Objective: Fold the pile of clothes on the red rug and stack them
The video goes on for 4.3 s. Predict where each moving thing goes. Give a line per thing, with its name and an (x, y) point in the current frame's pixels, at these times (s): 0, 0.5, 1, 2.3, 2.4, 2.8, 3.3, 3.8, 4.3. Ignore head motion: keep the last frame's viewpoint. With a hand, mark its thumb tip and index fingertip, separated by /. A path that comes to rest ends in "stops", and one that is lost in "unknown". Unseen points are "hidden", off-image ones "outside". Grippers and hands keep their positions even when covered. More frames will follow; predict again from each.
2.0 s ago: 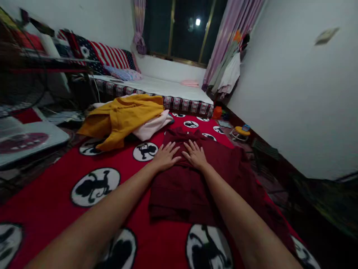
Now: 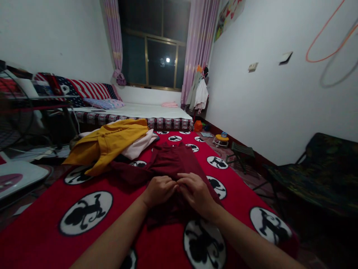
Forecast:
left hand: (176, 187)/(175, 188) (172, 169)/(172, 161) (177, 154)/(176, 150) (176, 145)/(176, 144) (174, 147)/(174, 146) (172, 150)/(171, 145) (179, 168)/(183, 165) (209, 177)/(202, 180) (194, 158)/(190, 169)
right hand: (181, 188)/(177, 184) (201, 215)/(196, 197) (204, 211)/(201, 210) (188, 145)/(187, 147) (187, 147)/(186, 147) (181, 153)/(183, 145) (188, 167)/(184, 162) (223, 195)/(220, 193) (205, 189)/(203, 189)

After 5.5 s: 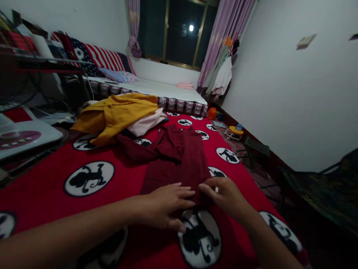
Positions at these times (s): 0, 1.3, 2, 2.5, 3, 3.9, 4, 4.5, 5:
maroon zip-up jacket: (176, 164) (174, 162) (175, 162) (186, 164) (183, 165) (183, 169) (182, 168) (179, 165) (180, 165)
left hand: (187, 234)/(200, 209) (111, 164)/(94, 171) (94, 115)/(92, 116) (213, 113)/(212, 113) (190, 148)/(188, 140) (179, 131)/(180, 128) (187, 141)/(187, 133) (172, 135)/(168, 127) (178, 150)/(176, 149)
right hand: (199, 184)/(197, 189) (182, 160)/(182, 151) (174, 170)/(170, 158) (221, 146)/(208, 139) (239, 144)/(227, 139) (235, 137)/(227, 134) (234, 140)/(224, 137) (184, 149)/(188, 136) (200, 161)/(191, 151)

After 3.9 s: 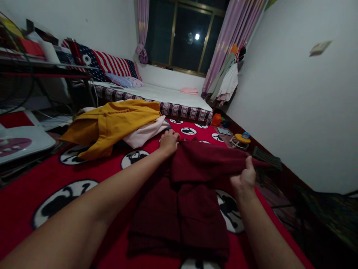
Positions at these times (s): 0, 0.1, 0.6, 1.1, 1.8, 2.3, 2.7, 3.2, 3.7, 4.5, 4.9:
maroon zip-up jacket: (185, 191) (184, 189) (180, 186) (181, 187) (181, 186) (184, 187) (181, 185) (180, 186) (183, 185) (180, 185) (180, 185)
left hand: (181, 143)/(182, 139) (190, 155)/(190, 146) (172, 149)/(168, 139) (179, 169)/(177, 166) (170, 168)/(165, 170) (187, 173)/(182, 172) (185, 169)/(185, 158) (182, 163)/(178, 151) unknown
right hand: (249, 155)/(238, 150) (247, 157)/(234, 153) (187, 165)/(191, 150) (206, 182)/(194, 168) (199, 176)/(192, 175) (199, 156)/(203, 147) (195, 150)/(191, 143) (180, 155)/(180, 145) (189, 153)/(196, 148) (173, 139)/(174, 140) (169, 137)/(168, 137)

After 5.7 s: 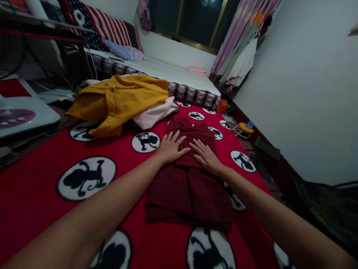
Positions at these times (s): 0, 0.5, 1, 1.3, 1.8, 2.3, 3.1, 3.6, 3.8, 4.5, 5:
maroon zip-up jacket: (189, 168) (193, 171) (194, 170) (199, 184) (192, 144) (194, 142) (194, 142) (196, 143) (195, 144) (194, 145) (186, 145)
left hand: (190, 149)/(185, 135) (156, 177)/(171, 172) (158, 183)/(162, 188) (151, 194)/(159, 194) (177, 124)/(174, 125) (169, 123)/(167, 125) (162, 140)/(160, 140) (197, 147)/(197, 148) (198, 147)/(201, 144) (198, 140)/(190, 132) (182, 130)/(183, 123)
right hand: (194, 155)/(189, 143) (231, 196)/(217, 186) (226, 195)/(216, 194) (241, 205)/(227, 198) (216, 136)/(216, 141) (222, 143)/(222, 141) (225, 159)/(224, 162) (219, 156)/(222, 162) (222, 154)/(221, 154) (205, 140)/(206, 135) (200, 135)/(202, 130)

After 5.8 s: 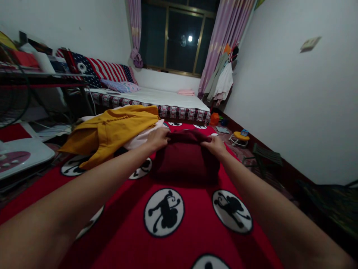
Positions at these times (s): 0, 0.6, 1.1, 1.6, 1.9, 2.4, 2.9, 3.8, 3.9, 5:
maroon zip-up jacket: (186, 155) (188, 164) (187, 165) (187, 165) (186, 164) (187, 165) (186, 168) (186, 166) (187, 165) (194, 172)
left hand: (169, 139)/(170, 136) (157, 174)/(165, 178) (188, 154)/(186, 145) (184, 160)/(176, 147) (180, 164)/(174, 151) (178, 161)/(174, 152) (184, 152)/(184, 144) (163, 161)/(156, 159) (163, 162)/(157, 161) (206, 170)/(212, 165)
right hand: (201, 143)/(203, 143) (223, 181)/(213, 178) (189, 153)/(192, 145) (192, 158)/(199, 149) (194, 165)/(199, 154) (197, 151)/(196, 148) (190, 151)/(192, 145) (195, 152)/(196, 144) (196, 153)/(197, 144) (193, 232)/(184, 228)

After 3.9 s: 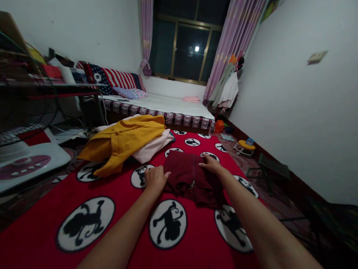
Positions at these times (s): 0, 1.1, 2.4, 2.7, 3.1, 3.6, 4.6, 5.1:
maroon zip-up jacket: (191, 176) (197, 185) (193, 182) (192, 185) (190, 184) (192, 182) (200, 171) (211, 134)
left hand: (168, 172)/(162, 170) (209, 183)/(215, 179) (197, 181)/(196, 170) (194, 187)/(191, 172) (172, 205)/(169, 181) unknown
right hand: (199, 164)/(201, 155) (195, 248)/(187, 242) (196, 175)/(195, 166) (200, 174)/(198, 167) (209, 182)/(212, 174) (213, 180)/(215, 182) (202, 172)/(204, 168) (212, 128)/(217, 125)

